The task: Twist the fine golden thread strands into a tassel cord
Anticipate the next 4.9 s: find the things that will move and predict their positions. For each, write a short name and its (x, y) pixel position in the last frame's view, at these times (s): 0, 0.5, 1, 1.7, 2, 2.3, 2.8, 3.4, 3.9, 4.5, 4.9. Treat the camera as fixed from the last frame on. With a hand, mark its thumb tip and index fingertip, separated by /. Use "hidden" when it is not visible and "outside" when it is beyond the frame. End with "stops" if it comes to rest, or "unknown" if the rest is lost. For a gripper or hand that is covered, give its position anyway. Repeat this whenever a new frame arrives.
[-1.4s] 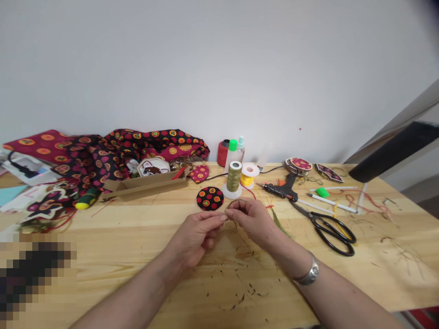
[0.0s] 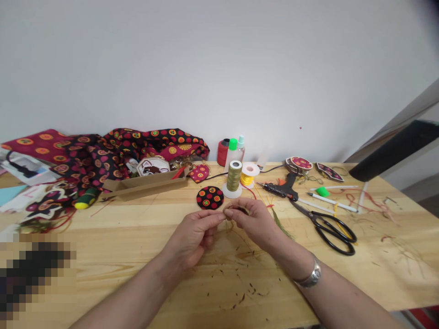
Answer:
left hand: (225, 215)/(225, 217) (222, 212)/(221, 214) (223, 210)/(221, 211) (221, 209)/(216, 216) (226, 214)/(225, 217) (230, 218)/(231, 220) (232, 219)/(234, 220) (227, 214)/(229, 216) (229, 219)/(230, 222) (224, 210)/(222, 212) (225, 211)/(224, 214)
right hand: (227, 210)/(226, 216) (230, 211)/(226, 216) (225, 221)/(219, 226) (228, 214)/(231, 224) (227, 209)/(227, 211) (230, 206)/(234, 216) (232, 203)/(232, 213) (225, 209)/(231, 216) (233, 200)/(237, 208) (233, 199)/(225, 206) (226, 207)/(222, 214)

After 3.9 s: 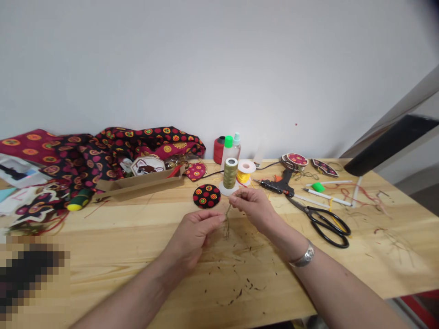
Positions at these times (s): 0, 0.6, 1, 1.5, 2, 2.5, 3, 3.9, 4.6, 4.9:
left hand: (225, 217)/(226, 220) (219, 208)/(217, 210) (220, 209)/(220, 211) (222, 210)/(223, 213) (222, 210)/(223, 213) (220, 209)/(220, 213) (221, 209)/(220, 213) (222, 212)/(221, 215) (226, 219)/(230, 218) (223, 220)/(230, 220)
right hand: (229, 198)/(233, 206) (228, 196)/(220, 204) (221, 204)/(218, 212) (222, 206)/(225, 214) (223, 206)/(227, 213) (222, 205)/(222, 215) (222, 209)/(223, 212) (226, 207)/(227, 212) stops

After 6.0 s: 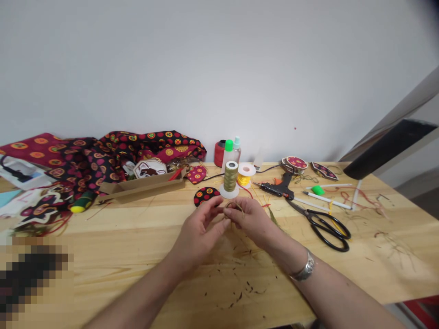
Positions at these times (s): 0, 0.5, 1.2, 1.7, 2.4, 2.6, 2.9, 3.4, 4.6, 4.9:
golden thread strands: (228, 208) (227, 211) (226, 208) (223, 211) (223, 211) (223, 211) (225, 211) (224, 211) (216, 213) (216, 213)
left hand: (225, 218)/(223, 199) (225, 220)/(230, 213) (223, 214)/(223, 217) (222, 214)/(224, 218) (223, 217)/(224, 218) (224, 216)/(224, 218) (223, 216)/(223, 217) (223, 215)/(221, 216) (215, 207)/(215, 211) (215, 209)/(214, 215)
right hand: (224, 211)/(229, 216) (224, 213)/(228, 218) (222, 212)/(228, 217) (221, 211)/(227, 215) (219, 212)/(226, 217) (221, 212)/(227, 217) (222, 212)/(227, 216) (221, 212)/(227, 216) (219, 230)/(222, 237) (223, 237)/(220, 238)

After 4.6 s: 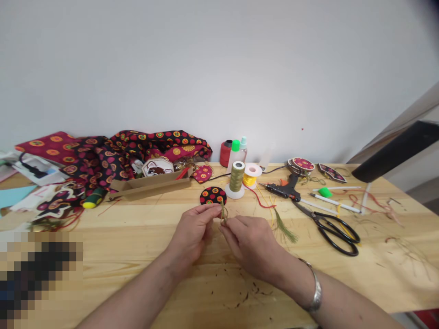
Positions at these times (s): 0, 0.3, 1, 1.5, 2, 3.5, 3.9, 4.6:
golden thread strands: (223, 212) (223, 213) (231, 216) (232, 212) (232, 212) (230, 207) (232, 209) (228, 207)
left hand: (223, 207)/(222, 210) (222, 208)/(221, 214) (230, 217)/(231, 218) (233, 218)/(234, 219) (231, 216)/(229, 218) (229, 214)/(230, 217) (231, 216)/(232, 218) (227, 211)/(226, 213)
right hand: (226, 229)/(229, 237) (229, 236)/(227, 238) (229, 211)/(229, 211) (231, 208)/(232, 214) (237, 198)/(233, 207) (231, 205)/(227, 212) (231, 205)/(230, 214) (229, 213)/(230, 216)

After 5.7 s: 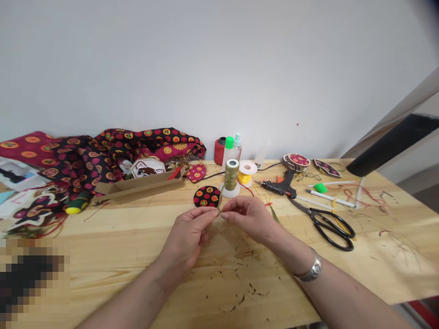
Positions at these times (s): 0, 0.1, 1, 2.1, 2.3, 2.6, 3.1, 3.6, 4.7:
golden thread strands: (220, 207) (220, 206) (219, 206) (223, 206) (225, 206) (226, 207) (228, 206) stops
left hand: (220, 211)/(218, 212) (220, 211)/(218, 212) (219, 211)/(217, 212) (223, 214)/(223, 216) (223, 215)/(223, 217) (224, 215)/(224, 218) (226, 216)/(226, 220) (225, 214)/(224, 218) (224, 230)/(233, 224)
right hand: (222, 214)/(223, 215) (223, 216)/(223, 217) (224, 214)/(221, 216) (223, 210)/(221, 214) (223, 211)/(225, 216) (224, 212)/(229, 218) (227, 210)/(232, 218) (229, 209)/(231, 215) (228, 207)/(231, 214)

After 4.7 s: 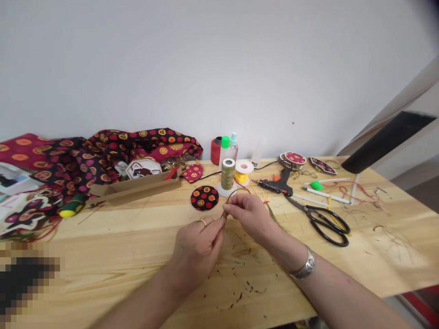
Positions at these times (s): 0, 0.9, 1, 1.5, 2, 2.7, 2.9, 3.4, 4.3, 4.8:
golden thread strands: (227, 205) (229, 205) (228, 206) (223, 207) (223, 208) (223, 207) (223, 207) (222, 209) (222, 210) (219, 207)
left hand: (220, 229)/(229, 223) (212, 211)/(214, 200) (214, 211)/(216, 199) (228, 222)/(229, 207) (222, 218)/(225, 215) (222, 215)/(223, 215) (222, 216)/(223, 215) (222, 218)/(223, 217) (221, 217)/(221, 220) (218, 212)/(216, 215)
right hand: (224, 207)/(227, 213) (227, 203)/(233, 208) (225, 206)/(231, 211) (223, 212)/(227, 217) (222, 212)/(226, 218) (220, 212)/(225, 216) (219, 212)/(225, 216) (219, 213)/(225, 214) (220, 211)/(227, 214) (223, 211)/(218, 214)

